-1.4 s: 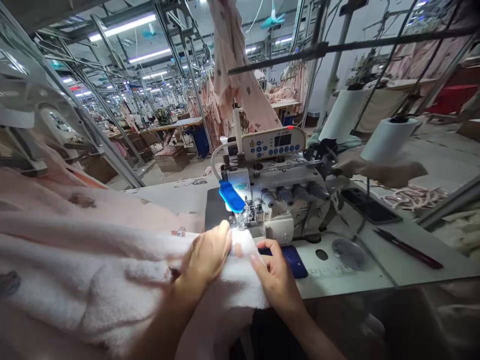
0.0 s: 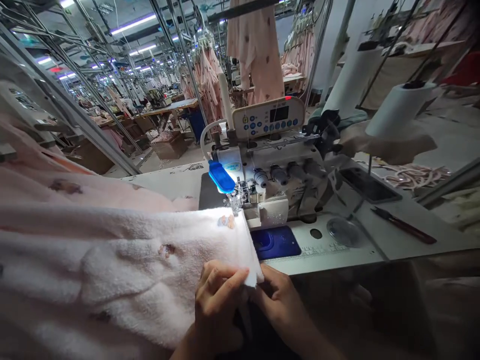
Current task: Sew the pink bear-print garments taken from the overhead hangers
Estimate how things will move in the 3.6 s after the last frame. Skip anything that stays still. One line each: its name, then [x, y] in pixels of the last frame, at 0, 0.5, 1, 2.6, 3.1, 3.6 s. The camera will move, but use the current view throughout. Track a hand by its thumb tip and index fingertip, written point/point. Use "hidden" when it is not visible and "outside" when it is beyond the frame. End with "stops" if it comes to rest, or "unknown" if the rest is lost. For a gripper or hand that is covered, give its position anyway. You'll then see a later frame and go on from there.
left hand: [239, 288]/[248, 273] [237, 293]/[250, 280] [229, 267]/[242, 246] [188, 193]/[180, 174] unknown
right hand: [244, 279]/[249, 295] [262, 281]/[252, 277] [257, 265]/[249, 265] unknown

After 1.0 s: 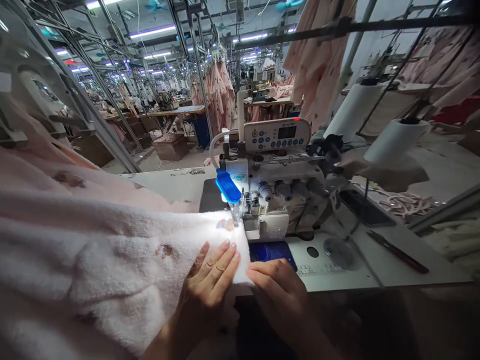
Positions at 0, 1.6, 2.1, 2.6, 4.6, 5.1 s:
pink bear-print garment on a clip hanger: [127, 265] [88, 218] stops
left hand: [227, 278]/[241, 257] [192, 197]/[185, 177] unknown

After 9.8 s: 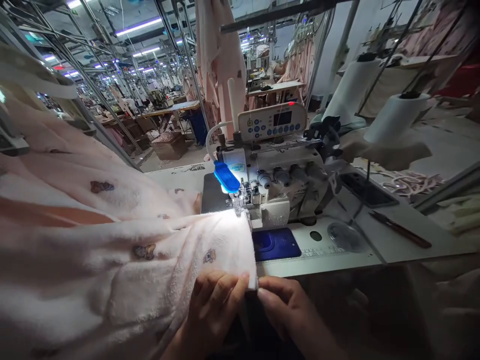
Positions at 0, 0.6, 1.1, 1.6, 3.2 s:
pink bear-print garment on a clip hanger: [127, 275] [134, 270] [137, 257] [142, 250] [116, 243]
left hand: [243, 294]/[248, 278] [227, 276]/[243, 254] [218, 234]/[239, 214] [222, 198]/[230, 199] unknown
right hand: [256, 284]/[253, 293] [257, 268]/[249, 268] [249, 228]/[244, 224] [253, 251]/[247, 244] unknown

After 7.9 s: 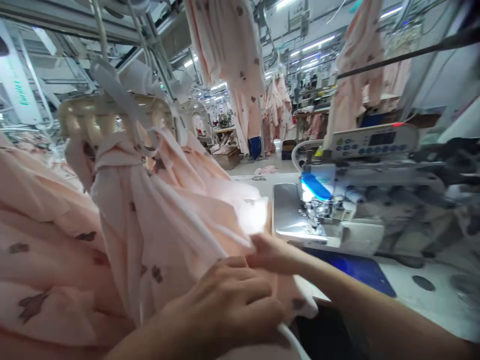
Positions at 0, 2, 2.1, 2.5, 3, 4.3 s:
pink bear-print garment on a clip hanger: [165, 245] [190, 226] [200, 224] [205, 226] [225, 216] [225, 220]
right hand: [242, 259]/[247, 258] [295, 258]/[288, 261] [308, 247]/[301, 252] [328, 222]/[331, 219] [290, 268]/[289, 277] [327, 244]/[315, 234]

